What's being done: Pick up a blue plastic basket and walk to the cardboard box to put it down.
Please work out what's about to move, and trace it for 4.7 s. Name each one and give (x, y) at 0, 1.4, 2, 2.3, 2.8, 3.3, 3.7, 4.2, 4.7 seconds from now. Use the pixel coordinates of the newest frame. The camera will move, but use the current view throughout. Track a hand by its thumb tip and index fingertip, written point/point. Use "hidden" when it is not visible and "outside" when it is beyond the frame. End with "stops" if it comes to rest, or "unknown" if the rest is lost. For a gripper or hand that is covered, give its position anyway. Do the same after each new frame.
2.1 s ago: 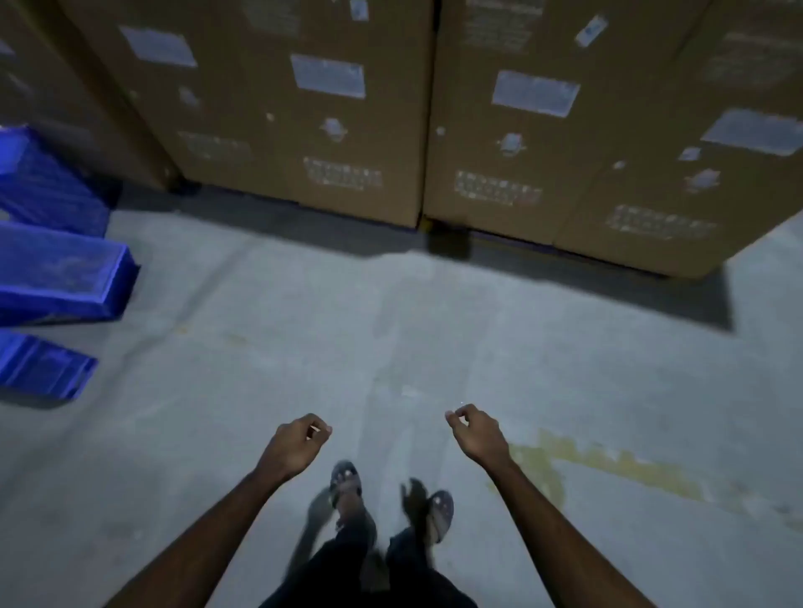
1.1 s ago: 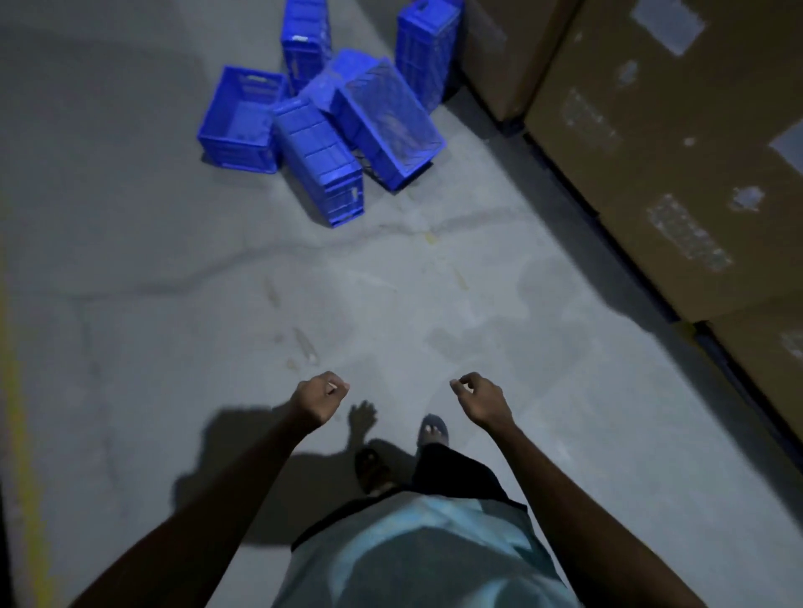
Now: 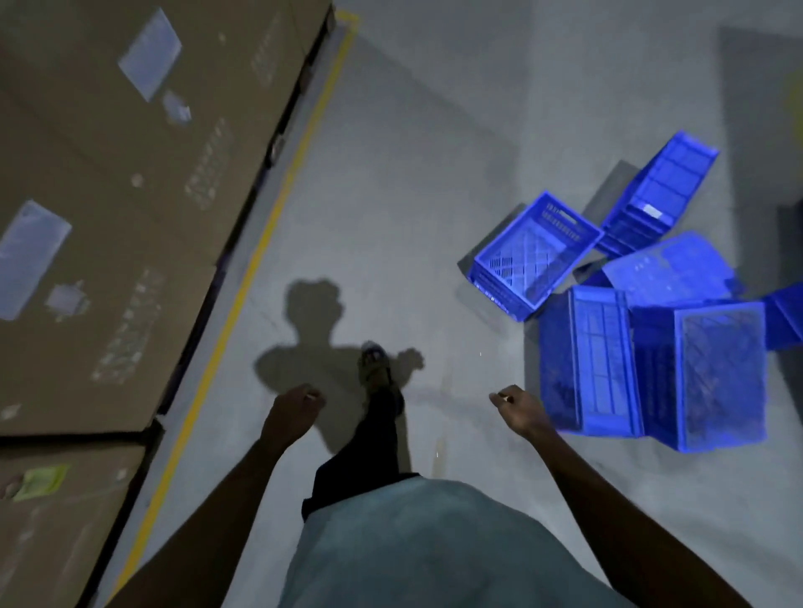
blue slotted plastic basket: (657, 196) (657, 196) (657, 196) (657, 196) (657, 196) (657, 196) (657, 196) (662, 199) (668, 182)
left hand: (324, 401)/(321, 409) outside outside outside outside (795, 22)/(793, 20) (717, 96)/(717, 109) (661, 152)/(679, 167) (698, 143)/(698, 159)
right hand: (492, 397)/(500, 403) (572, 45)/(572, 59) (667, 23)/(661, 38) (701, 30)/(689, 46) (752, 24)/(737, 36) (739, 28)/(722, 39) (692, 110)/(680, 121) (640, 173)/(674, 183) (665, 163)/(682, 175)

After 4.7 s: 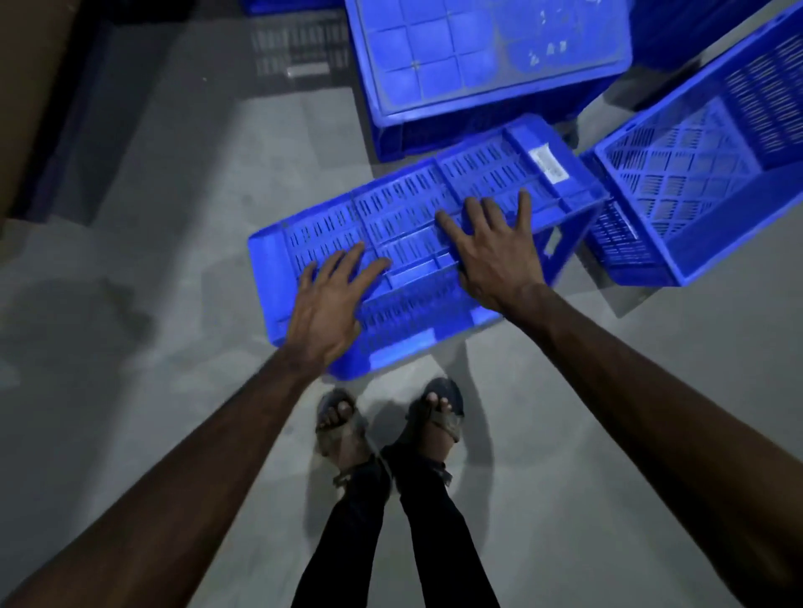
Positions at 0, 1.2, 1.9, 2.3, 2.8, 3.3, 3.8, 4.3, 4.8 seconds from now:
blue slotted plastic basket: (427, 244) (416, 289) (412, 287) (411, 286) (411, 334) hidden hidden hidden hidden
left hand: (344, 321)/(379, 257) (327, 259)/(303, 225) (296, 255)/(289, 234) (290, 249)/(277, 227) (200, 266)/(183, 227) unknown
right hand: (465, 268)/(451, 210) (505, 245)/(534, 224) (545, 257)/(546, 244) (540, 261)/(556, 241) (645, 273)/(666, 238) unknown

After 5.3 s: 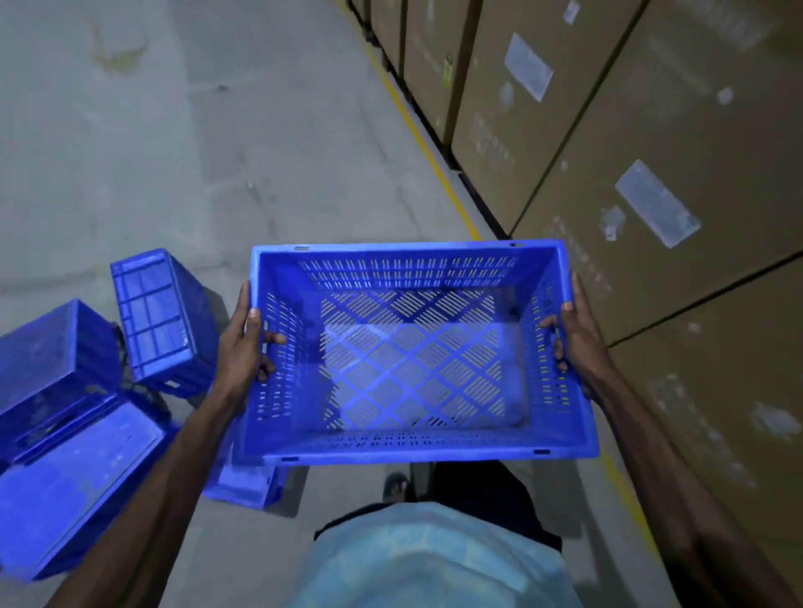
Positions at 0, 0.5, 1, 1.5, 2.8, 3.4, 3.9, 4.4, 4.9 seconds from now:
blue slotted plastic basket: (417, 353) (387, 159) (315, 59) outside outside outside outside outside outside
left hand: (257, 307)/(246, 281) (260, 119)/(247, 96) (204, 36)/(188, 15) outside outside outside outside outside outside
right hand: (567, 302)/(575, 270) (482, 98)/(485, 76) outside outside outside outside outside outside outside

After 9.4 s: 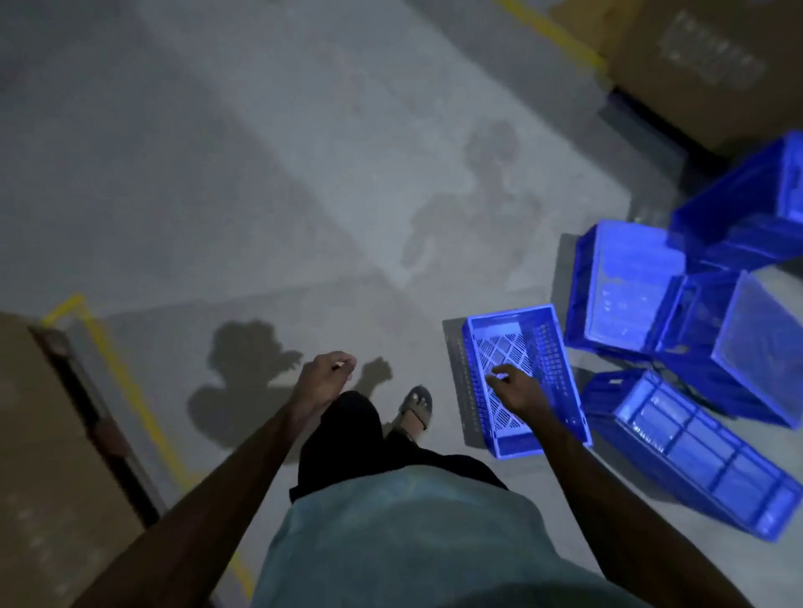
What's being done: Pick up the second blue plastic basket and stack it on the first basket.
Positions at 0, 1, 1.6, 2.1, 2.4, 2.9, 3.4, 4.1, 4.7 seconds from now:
blue slotted plastic basket: (524, 381) (524, 381) (524, 381) (522, 378) (523, 378) (524, 379) (503, 372) (540, 376) (548, 421)
left hand: (354, 368)/(353, 378) (479, 278)/(476, 281) (530, 320)/(537, 312) (529, 314)/(535, 304) (526, 313)/(536, 305) (528, 312)/(537, 303) (524, 297)/(534, 289) (582, 233)/(611, 224) (633, 268)/(676, 260)
right hand: (488, 380)/(493, 379) (525, 422)/(522, 429) (556, 449)/(550, 449) (560, 444)/(571, 453) (559, 444)/(573, 449) (562, 443)/(576, 450) (553, 450)/(568, 456) (618, 534)/(652, 553) outside

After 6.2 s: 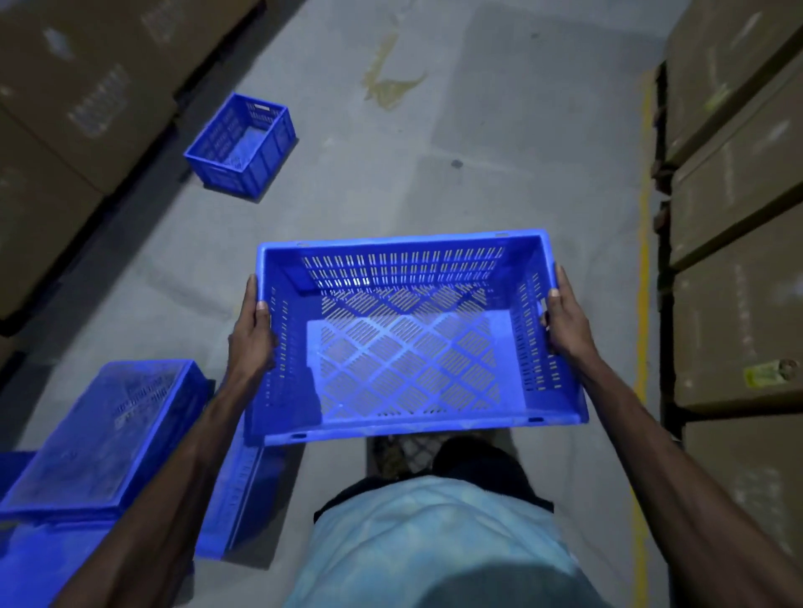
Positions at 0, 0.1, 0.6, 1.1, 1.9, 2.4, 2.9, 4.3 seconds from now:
blue slotted plastic basket: (413, 340) (413, 296) (416, 121) (365, 18) outside outside (204, 36) (208, 85)
left hand: (259, 301)/(247, 271) (268, 260)/(258, 232) (304, 93)/(295, 72) (270, 13)/outside outside outside (164, 55)/(149, 59) (238, 95)/(226, 101)
right hand: (554, 290)/(564, 263) (547, 250)/(556, 224) (513, 95)/(518, 73) outside outside outside (218, 5)/(214, 3) (235, 72)/(227, 66)

